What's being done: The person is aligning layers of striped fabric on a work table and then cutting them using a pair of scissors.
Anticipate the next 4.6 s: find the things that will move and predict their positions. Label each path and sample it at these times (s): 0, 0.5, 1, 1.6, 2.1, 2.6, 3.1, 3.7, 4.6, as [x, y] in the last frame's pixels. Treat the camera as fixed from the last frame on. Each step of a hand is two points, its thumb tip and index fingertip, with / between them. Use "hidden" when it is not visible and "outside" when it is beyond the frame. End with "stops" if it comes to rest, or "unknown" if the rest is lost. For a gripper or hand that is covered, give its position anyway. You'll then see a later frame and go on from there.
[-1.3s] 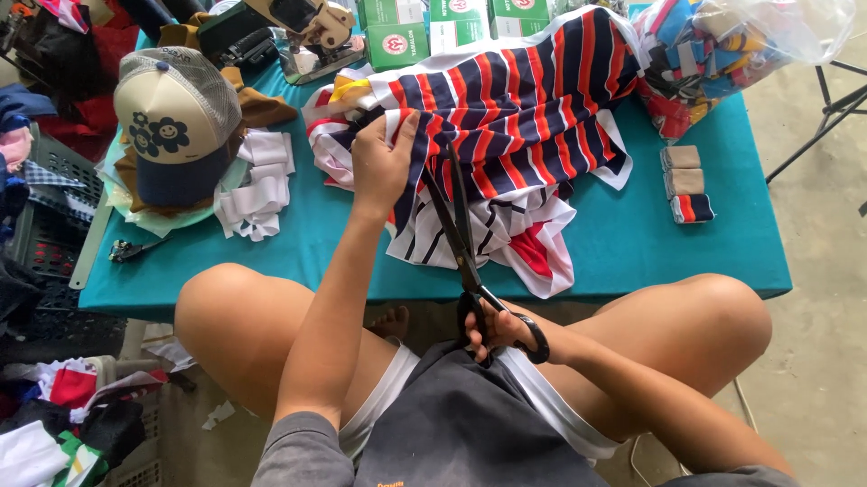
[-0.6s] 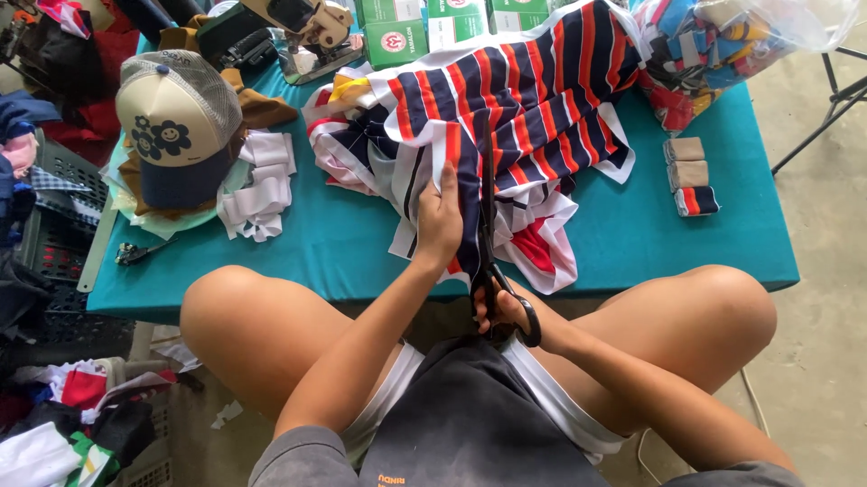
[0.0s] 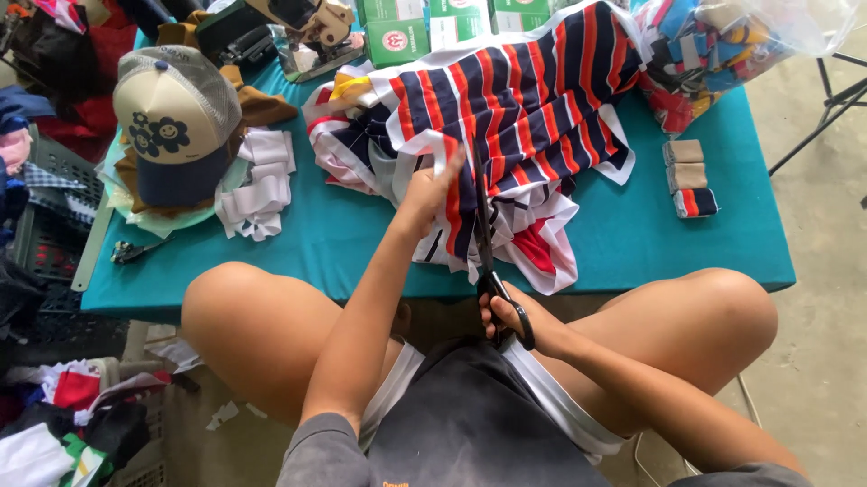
left hand: [461, 160]/[459, 192] [417, 149]/[439, 180] [408, 153]/[434, 174] [419, 152]/[441, 162] [419, 156]/[439, 159] [415, 154]/[438, 159] [419, 155]/[436, 154] [417, 155]/[442, 162] [414, 154]/[439, 161]
right hand: [494, 296]/[481, 304] [492, 302]/[477, 306] [484, 314]/[481, 309] [485, 309]/[476, 305] [484, 307]/[478, 303] stops

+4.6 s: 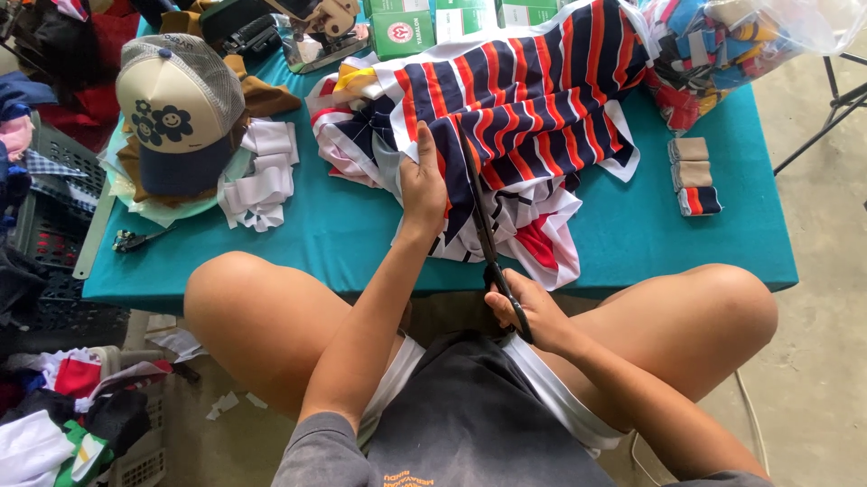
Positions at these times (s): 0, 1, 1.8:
left hand: [420, 146]/[445, 154] [419, 138]/[435, 161] [418, 129]/[428, 175]

